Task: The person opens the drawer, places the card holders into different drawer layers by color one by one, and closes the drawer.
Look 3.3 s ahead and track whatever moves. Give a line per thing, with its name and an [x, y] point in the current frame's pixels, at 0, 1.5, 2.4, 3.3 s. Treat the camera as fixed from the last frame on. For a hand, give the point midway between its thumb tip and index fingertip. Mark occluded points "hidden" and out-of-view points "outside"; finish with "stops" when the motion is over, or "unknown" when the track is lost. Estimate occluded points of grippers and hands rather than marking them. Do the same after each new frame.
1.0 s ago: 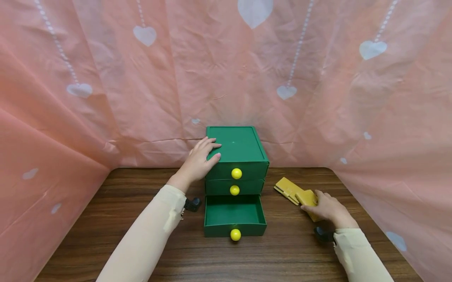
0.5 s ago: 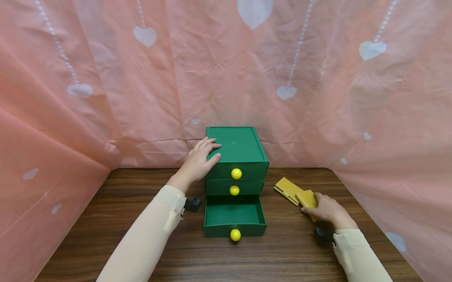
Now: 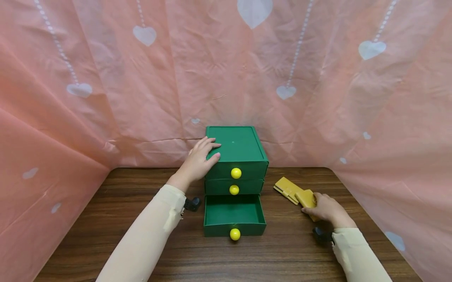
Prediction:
yellow card holder: [309, 201] [313, 195] [306, 187] [296, 181]
right hand: [313, 201] [318, 196] [310, 189] [300, 181]

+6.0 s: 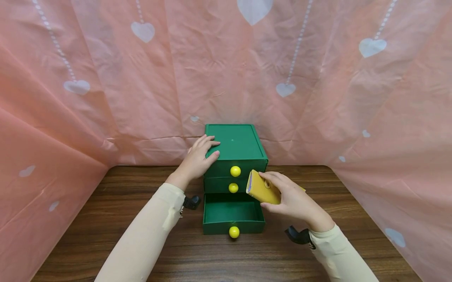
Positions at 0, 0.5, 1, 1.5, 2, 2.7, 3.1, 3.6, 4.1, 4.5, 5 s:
yellow card holder: [263, 188] [257, 192] [252, 198] [249, 203] [245, 207] [241, 208] [239, 214] stops
right hand: [265, 190] [259, 193] [253, 199] [250, 204] [247, 208] [243, 209] [243, 208] [248, 205] [252, 203] [257, 202] [261, 200]

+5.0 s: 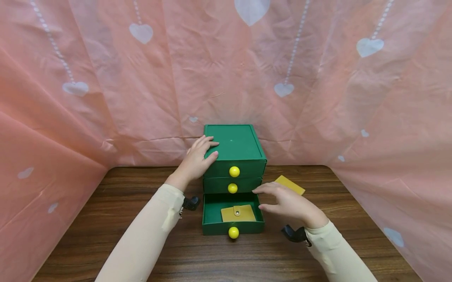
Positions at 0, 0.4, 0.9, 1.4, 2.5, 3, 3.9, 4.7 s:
right hand: [260, 200] [265, 196] [273, 192] [280, 185] [287, 178] [286, 179] [286, 182] [285, 185]

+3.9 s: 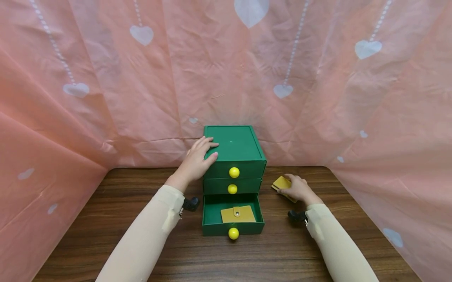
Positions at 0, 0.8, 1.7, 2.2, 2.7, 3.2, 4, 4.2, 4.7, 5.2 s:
yellow card holder: [285, 187] [285, 187] [285, 188] [284, 189] [285, 186] [285, 182] [286, 177] [286, 175] [285, 172] [286, 169]
right hand: [285, 182] [285, 185] [285, 187] [284, 188] [285, 184] [286, 181] [287, 175] [288, 174] [287, 172] [286, 169]

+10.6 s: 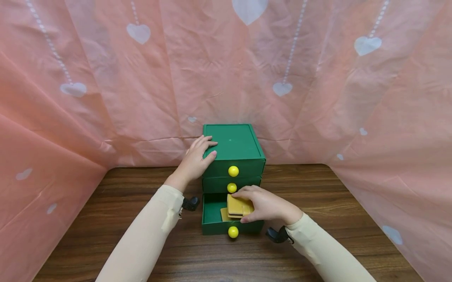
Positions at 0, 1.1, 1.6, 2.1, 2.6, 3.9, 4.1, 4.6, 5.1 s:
right hand: [240, 208] [242, 206] [243, 206] [244, 208] [243, 213] [240, 225] [240, 226] [239, 231] [238, 234]

